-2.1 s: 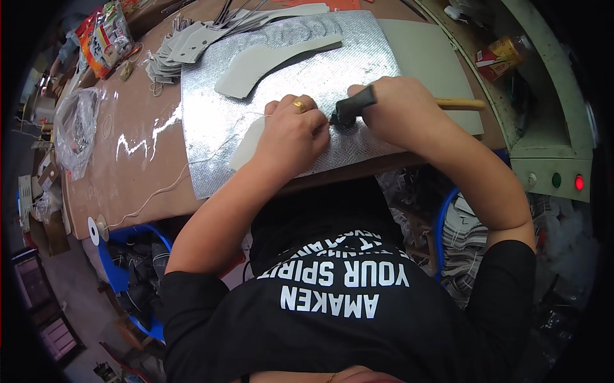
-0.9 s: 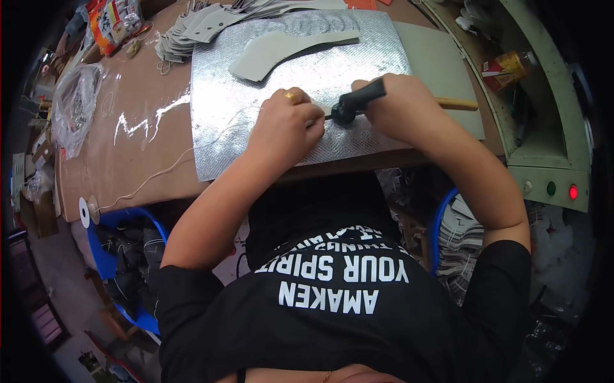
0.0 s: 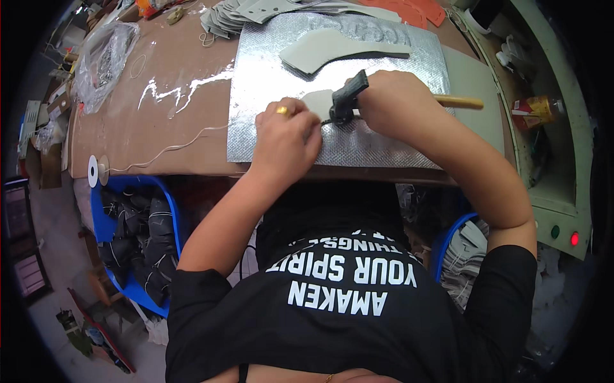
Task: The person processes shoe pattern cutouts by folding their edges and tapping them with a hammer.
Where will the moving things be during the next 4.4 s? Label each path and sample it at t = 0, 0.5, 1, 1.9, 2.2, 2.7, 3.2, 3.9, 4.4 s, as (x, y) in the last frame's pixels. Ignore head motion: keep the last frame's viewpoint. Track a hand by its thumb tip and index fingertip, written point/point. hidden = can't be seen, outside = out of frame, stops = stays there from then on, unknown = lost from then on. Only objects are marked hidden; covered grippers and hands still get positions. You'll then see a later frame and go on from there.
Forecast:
hammer with black head and wooden handle: (357, 98) (344, 113) (331, 105) (376, 110) (392, 121) (400, 127) (399, 125) (465, 79) (428, 106)
grey curved shoe cutout: (318, 102) (311, 105) (298, 112) (315, 109) (317, 108) (299, 111) (349, 128) (372, 114) (339, 165)
thin white string: (197, 136) (184, 154) (183, 155) (181, 157) (181, 154) (181, 154) (172, 133) (196, 138) (220, 117)
left hand: (315, 129)/(316, 125) (301, 131)/(298, 128) (287, 143)/(285, 141) (282, 154)/(281, 126) (281, 154)/(279, 127) (277, 150)/(275, 146) (328, 123)/(335, 115) (348, 105)/(354, 100) (390, 121)/(384, 114)
right hand: (371, 104)/(366, 101) (355, 111)/(352, 107) (343, 109)/(340, 106) (374, 110)/(371, 100) (398, 127)/(402, 110) (298, 145)/(307, 133) (403, 127)/(423, 121) (449, 95)/(451, 93) (431, 115)/(430, 114)

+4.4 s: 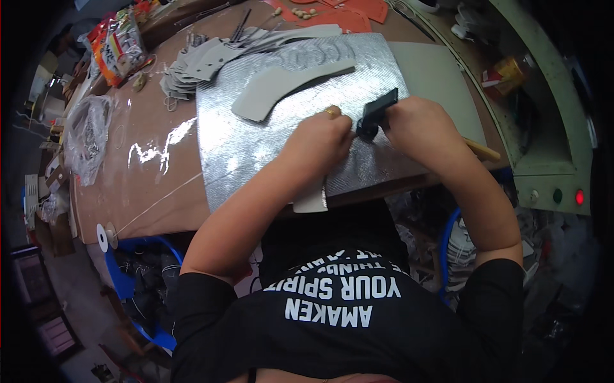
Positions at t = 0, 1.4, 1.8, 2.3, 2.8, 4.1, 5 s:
hammer with black head and wooden handle: (382, 113) (365, 111) (350, 131) (329, 149) (336, 138) (424, 134) (425, 128)
grey curved shoe cutout: (312, 194) (323, 189) (319, 188) (310, 195) (301, 174) (225, 51) (225, 51)
thin white string: (192, 180) (197, 189) (195, 189) (189, 198) (178, 203) (171, 171) (185, 153)
left hand: (351, 139)/(343, 133) (322, 155)/(329, 150) (302, 168)/(314, 161) (282, 183)/(292, 174) (306, 213)/(307, 204) (290, 67)/(287, 63) (312, 102)/(316, 107)
right hand: (389, 120)/(389, 119) (381, 125)/(372, 120) (367, 137)/(361, 134) (344, 147)/(342, 144) (346, 140)/(338, 134) (406, 141)/(410, 135) (407, 138)/(411, 131)

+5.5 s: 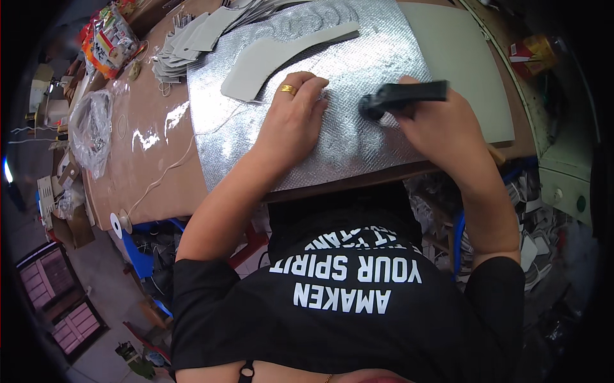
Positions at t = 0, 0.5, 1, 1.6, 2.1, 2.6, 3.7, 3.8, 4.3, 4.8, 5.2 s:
hammer with black head and wooden handle: (405, 99) (351, 93) (425, 39) (366, 4) (410, 17) (434, 53) (421, 100) (421, 100) (424, 97) (427, 92) (414, 89)
grey curved shoe cutout: (266, 56) (266, 56) (266, 56) (266, 56) (242, 62) (268, 115) (287, 131) (287, 130) (286, 134) (281, 133) (269, 136)
thin white string: (194, 139) (189, 149) (179, 130) (182, 130) (183, 136) (172, 164) (207, 185) (205, 185) (211, 178) (205, 178) (201, 182)
left hand: (324, 104)/(326, 85) (311, 118)/(313, 111) (344, 28)/(343, 26) (343, 37)/(344, 34) (328, 28)/(325, 17) (351, 105)/(357, 95) (373, 115)/(370, 109) (372, 116)/(371, 107) (371, 125)/(379, 115) (367, 123)/(367, 115) (351, 120)/(351, 115)
right hand: (401, 109)/(402, 100) (368, 99)/(365, 94) (425, 51)/(424, 47) (385, 14)/(380, 8) (413, 30)/(408, 22) (427, 67)/(427, 61) (429, 110)/(423, 107) (429, 112)/(425, 111) (433, 103)/(429, 99) (433, 96)/(433, 98) (417, 104)/(413, 103)

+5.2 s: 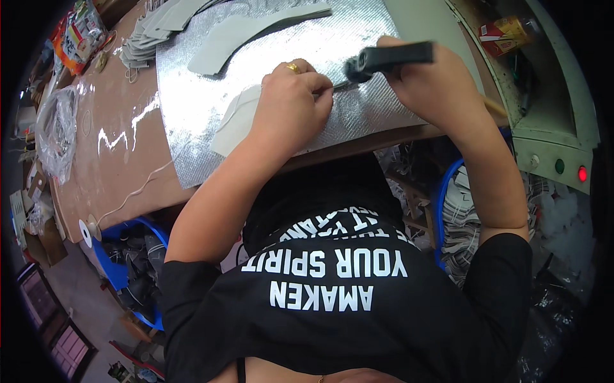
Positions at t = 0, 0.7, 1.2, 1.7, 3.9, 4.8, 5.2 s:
hammer with black head and wooden handle: (391, 59) (339, 60) (317, 66) (338, 91) (224, 137) (266, 107) (283, 111)
grey curved shoe cutout: (244, 108) (213, 131) (208, 140) (298, 104) (219, 125) (226, 119) (219, 122)
thin white string: (170, 164) (151, 183) (147, 191) (148, 186) (118, 240) (119, 248) (121, 250)
left hand: (328, 91)/(327, 86) (278, 109)/(279, 102) (268, 112)/(267, 106) (282, 118)/(282, 111) (216, 171)/(208, 164) (204, 184)/(200, 161) (204, 181)/(200, 177)
right hand: (395, 73)/(391, 74) (357, 66)/(345, 62) (339, 67)/(334, 64) (350, 86)/(349, 92) (230, 132)/(231, 128) (267, 118)/(265, 97) (219, 169)/(220, 159)

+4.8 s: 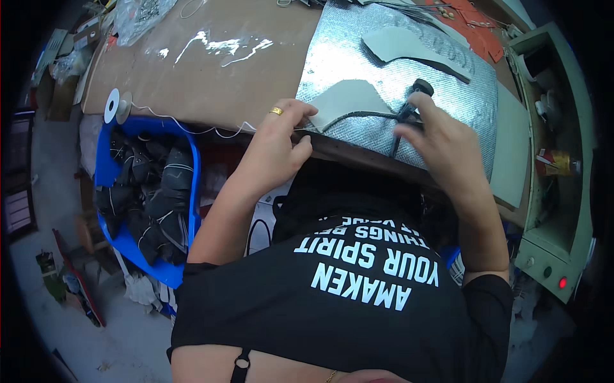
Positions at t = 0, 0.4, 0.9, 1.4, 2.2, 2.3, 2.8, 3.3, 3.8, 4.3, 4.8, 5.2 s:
hammer with black head and wooden handle: (411, 117) (421, 128) (415, 124) (476, 123) (474, 124) (474, 125) (461, 131) (447, 130) (444, 102) (497, 151) (486, 153) (484, 154)
grey curved shoe cutout: (350, 99) (346, 97) (384, 112) (434, 130) (393, 158) (392, 161) (397, 152) (396, 149) (401, 137) outside outside outside
thin white string: (201, 132) (201, 136) (245, 77) (374, 93) (399, 93) (389, 91) (357, 92) (338, 96) (306, 94) stops
left hand: (307, 137)/(315, 115) (307, 135)/(307, 128) (361, 113)/(367, 111) (422, 129)/(427, 127) (425, 130)/(432, 123) (423, 132)/(432, 128) (413, 127)/(422, 127) (387, 118)/(402, 119) (384, 165)/(373, 181) outside/(348, 7) (380, 21)/(374, 27) (370, 102)/(377, 74)
right hand: (409, 125)/(414, 109) (333, 134)/(338, 127) (413, 138)/(435, 126) (464, 129)/(475, 134) (462, 131)/(472, 132) (464, 132)/(475, 132) (453, 140)/(463, 134) (439, 143)/(450, 134) (433, 114)/(443, 111) (486, 149)/(482, 153) (474, 151)/(474, 153) (471, 153)/(471, 154)

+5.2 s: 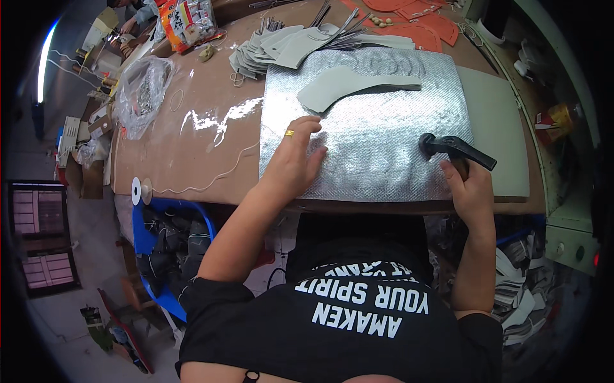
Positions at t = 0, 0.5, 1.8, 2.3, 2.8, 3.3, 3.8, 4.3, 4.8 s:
hammer with black head and wooden handle: (458, 156) (434, 150) (461, 74) (433, 72) (467, 91) (465, 139) (462, 162) (459, 156) (465, 151)
grey curved shoe cutout: (342, 81) (342, 81) (342, 81) (342, 81) (355, 77) (341, 152) (339, 155) stops
thin white string: (225, 174) (225, 174) (246, 122) (247, 126) (237, 137) (252, 175) (274, 180) (266, 183) (287, 168)
left hand: (325, 151)/(318, 125) (339, 163)/(336, 136) (402, 79)/(402, 75) (405, 89)/(404, 81) (383, 52)/(379, 46) (414, 170)/(418, 164) (416, 164)/(412, 158) (421, 163)/(421, 157) (413, 171)/(421, 164)
right hand: (442, 161)/(449, 160) (416, 165)/(425, 158) (449, 85)/(463, 80) (423, 87)/(440, 87) (453, 97)/(462, 106) (456, 153)/(464, 145) (461, 171)/(465, 168) (463, 170)/(462, 164) (464, 162)/(465, 156)

